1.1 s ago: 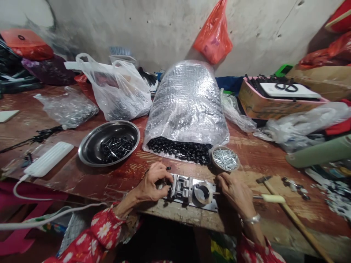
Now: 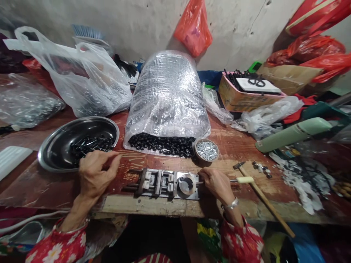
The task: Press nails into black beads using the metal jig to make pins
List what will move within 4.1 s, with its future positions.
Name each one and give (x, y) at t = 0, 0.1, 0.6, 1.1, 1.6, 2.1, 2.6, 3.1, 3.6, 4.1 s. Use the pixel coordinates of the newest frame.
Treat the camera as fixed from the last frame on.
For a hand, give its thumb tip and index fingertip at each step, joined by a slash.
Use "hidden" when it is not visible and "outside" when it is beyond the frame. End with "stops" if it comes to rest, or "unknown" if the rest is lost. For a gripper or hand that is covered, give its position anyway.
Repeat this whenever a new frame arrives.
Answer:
jig lever with cream handle: (236, 180) (236, 180) (236, 180) (234, 175) (231, 186) (244, 177) stops
small round bowl of nails: (206, 150) (206, 150) (206, 150) (206, 150) (206, 150) (208, 150) (216, 148) (228, 145) stops
wooden-handled hammer: (263, 199) (263, 199) (263, 199) (263, 199) (263, 199) (263, 199) (263, 199) (263, 199) (264, 197) (231, 199)
left hand: (120, 157)/(119, 155) (133, 166)/(133, 164) (148, 177)/(150, 172) (147, 177)/(150, 172) (146, 177)/(149, 172) (146, 177)/(149, 173) (145, 177)/(149, 172) (145, 178)/(148, 174) (178, 191)/(181, 186) (198, 190)/(197, 177)
right hand: (203, 172)/(201, 176) (203, 172)/(200, 175) (201, 171)/(197, 172) (212, 169)/(212, 173) (228, 184)/(230, 184) (208, 164)/(211, 166) (211, 153)/(210, 156) (221, 166)/(220, 169) (260, 195)/(264, 193) (235, 207)/(234, 200)

